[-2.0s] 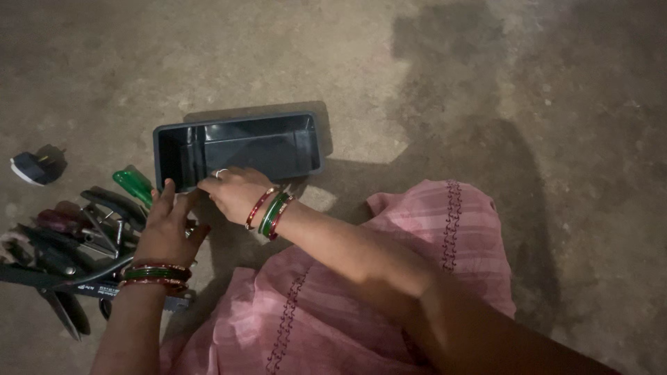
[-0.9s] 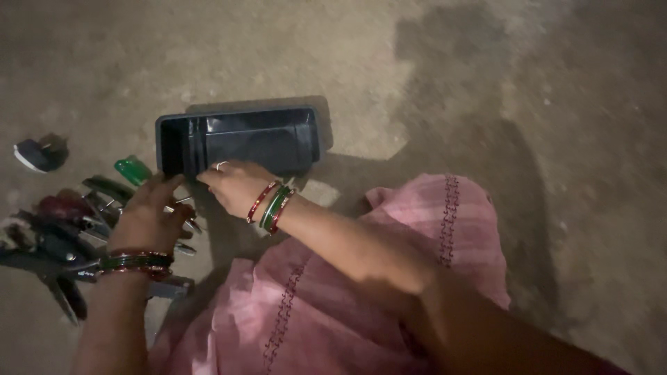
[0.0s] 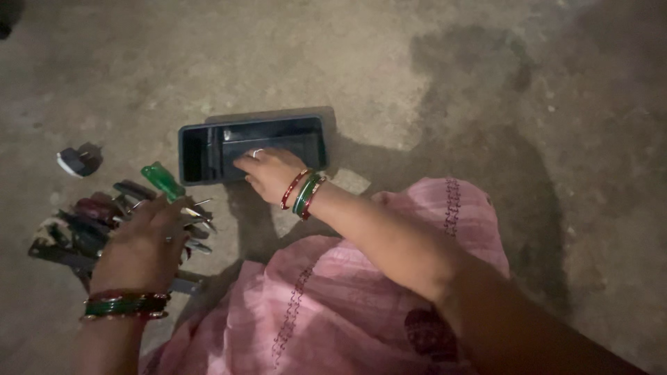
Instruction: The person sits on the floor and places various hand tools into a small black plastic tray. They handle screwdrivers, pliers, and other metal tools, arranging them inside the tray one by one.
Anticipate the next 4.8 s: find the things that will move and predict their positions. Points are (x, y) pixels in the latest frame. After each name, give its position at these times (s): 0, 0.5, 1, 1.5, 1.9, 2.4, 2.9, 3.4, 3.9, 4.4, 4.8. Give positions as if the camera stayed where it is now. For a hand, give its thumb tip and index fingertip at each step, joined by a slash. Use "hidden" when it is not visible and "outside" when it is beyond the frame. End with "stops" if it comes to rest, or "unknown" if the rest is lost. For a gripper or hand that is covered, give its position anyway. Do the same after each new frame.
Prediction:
green-handled screwdriver: (176, 195) (176, 195) (176, 195) (176, 195) (176, 195) (148, 194) (155, 193) (157, 192) (133, 189) (110, 184) (125, 175)
left hand: (179, 232)/(179, 202) (173, 241)/(165, 207) (141, 230)/(136, 202) (151, 235)/(143, 205) (153, 233)/(143, 200) (141, 226)/(138, 200) (147, 229)/(137, 201) (146, 222)/(137, 199) (129, 223)/(133, 203) (130, 203)/(111, 181) (136, 201)/(118, 168)
right hand: (251, 179)/(239, 165) (228, 196)/(218, 182) (187, 213)/(175, 208) (177, 215)/(172, 209) (163, 222)/(153, 206) (154, 228)/(160, 213) (160, 234)/(168, 212) (157, 237)/(167, 215) (152, 205)/(145, 203) (144, 207)/(118, 193) (157, 195)/(138, 170)

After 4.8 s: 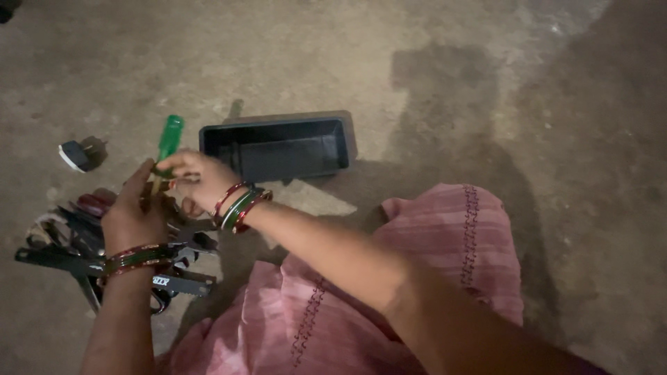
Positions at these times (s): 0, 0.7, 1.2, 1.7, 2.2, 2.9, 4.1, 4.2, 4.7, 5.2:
green-handled screwdriver: (162, 167) (242, 149) (267, 132) (280, 135) (276, 139) (274, 133) stops
left hand: (160, 193)/(145, 161) (230, 164)/(238, 139) (231, 136)/(227, 129) (242, 131)/(241, 130) (240, 134)/(239, 138) (250, 141)/(241, 131) (255, 148)/(244, 127) (251, 151)/(242, 131) (238, 159)/(241, 135) (199, 177)/(197, 156)
right hand: (179, 189)/(163, 164) (279, 123)/(276, 114) (311, 131)/(306, 122) (319, 130)/(316, 124) (318, 139)/(312, 128) (318, 134)/(311, 118) (310, 141)/(301, 128) (305, 142)/(297, 129) (261, 153)/(252, 139) (220, 182)/(212, 169)

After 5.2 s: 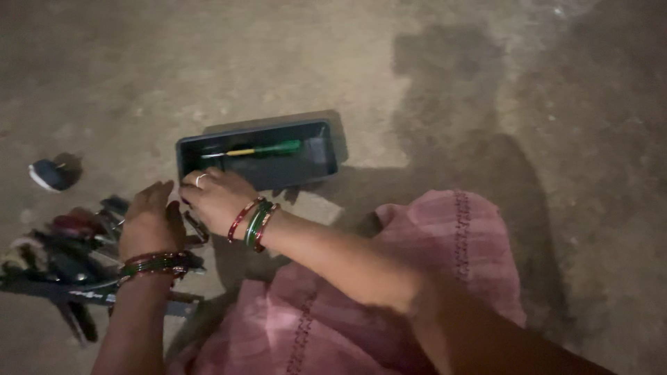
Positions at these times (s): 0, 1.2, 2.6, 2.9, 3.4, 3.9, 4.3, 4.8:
left hand: (173, 206)/(169, 184) (120, 233)/(108, 212) (228, 152)/(225, 144) (230, 158)/(230, 150) (233, 164)/(239, 155) (236, 164)/(236, 148) (238, 167)/(239, 153) (245, 169)/(241, 164)
right hand: (196, 210)/(186, 197) (132, 230)/(115, 215) (279, 155)/(277, 146) (273, 159)/(275, 154) (273, 156)/(280, 157) (278, 170)/(278, 163) stops

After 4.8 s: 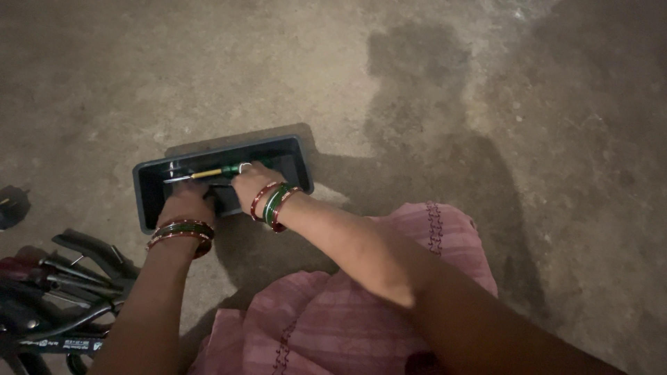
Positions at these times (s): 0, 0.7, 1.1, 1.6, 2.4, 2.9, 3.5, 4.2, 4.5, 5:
long steel nail: (219, 186) (234, 192) (234, 192) (234, 192) (215, 191) (200, 190) (207, 185) (199, 189) (212, 194) (212, 194)
short steel nail: hidden hidden hidden hidden (183, 215) (207, 204) stops
left hand: (210, 199)/(206, 193) (70, 280)/(62, 254) (55, 304)/(49, 278) (72, 299)/(69, 274) (168, 225)/(166, 217) (180, 201)/(183, 197) (172, 199)/(178, 191) (184, 207)/(180, 203) (189, 204)/(184, 198) (54, 267)/(47, 259)
right hand: (248, 198)/(246, 192) (181, 235)/(176, 230) (128, 280)/(118, 279) (119, 267)/(120, 267) (192, 215)/(191, 210) (226, 193)/(217, 188) (229, 190)/(218, 179) (236, 202)/(224, 190) (207, 212)/(210, 206) (182, 233)/(175, 222)

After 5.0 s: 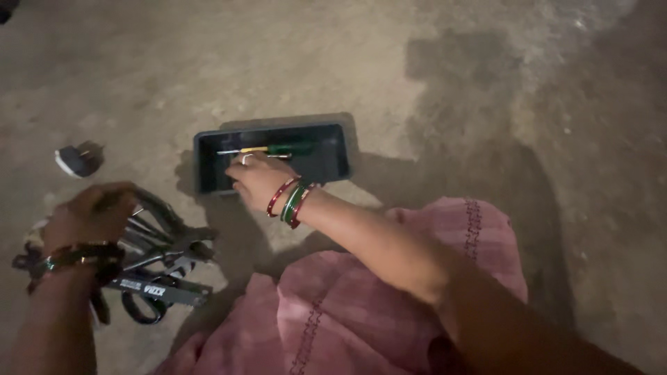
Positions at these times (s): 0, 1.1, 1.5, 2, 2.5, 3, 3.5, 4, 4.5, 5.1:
green-handled screwdriver: (267, 149) (267, 149) (267, 149) (267, 149) (267, 149) (267, 149) (267, 149) (267, 149) (315, 134) (262, 148)
small thin nail: hidden hidden hidden (152, 204) (211, 178) hidden hidden hidden hidden hidden
left hand: (130, 199)/(123, 192) (140, 230)/(134, 211) (143, 232)/(138, 213) (143, 228)/(139, 217) (206, 186)/(200, 176) (256, 171)/(256, 164) (259, 169)/(256, 158) (232, 171)/(231, 154) (244, 162)/(244, 145) (210, 175)/(204, 164)
right hand: (238, 186)/(232, 176) (170, 217)/(166, 210) (160, 218)/(168, 212) (158, 206)/(148, 200) (217, 170)/(209, 168) (290, 153)/(284, 150) (287, 152)/(280, 147) (287, 161)/(278, 151) (293, 147)/(291, 141) (247, 156)/(242, 145)

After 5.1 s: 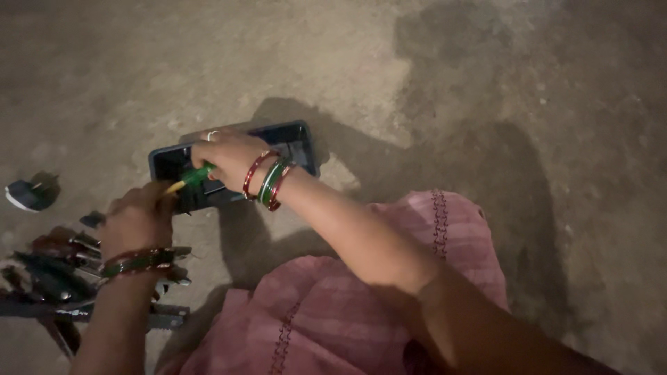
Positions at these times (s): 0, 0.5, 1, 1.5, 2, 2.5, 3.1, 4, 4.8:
green-handled screwdriver: (184, 182) (145, 206) (167, 189) (195, 182) (38, 266) (82, 249) (96, 248) (102, 241) (160, 209)
dark-handled pliers: (96, 222) (96, 222) (96, 222) (96, 222) (96, 222) (96, 222) (144, 242) (156, 239) (237, 167)
left hand: (171, 199)/(164, 187) (133, 231)/(137, 224) (151, 213)/(145, 192) (150, 208)/(126, 187) (42, 284)/(37, 272) (80, 258)/(69, 266) (95, 259)/(67, 253) (96, 253)/(90, 248) (164, 226)/(146, 200)
right hand: (209, 174)/(202, 164) (244, 181)/(243, 167) (261, 168)/(252, 158) (209, 184)/(203, 166) (114, 259)/(110, 238) (151, 288)/(141, 249) (160, 273)/(161, 259) (179, 253)/(181, 246) (270, 174)/(244, 152)

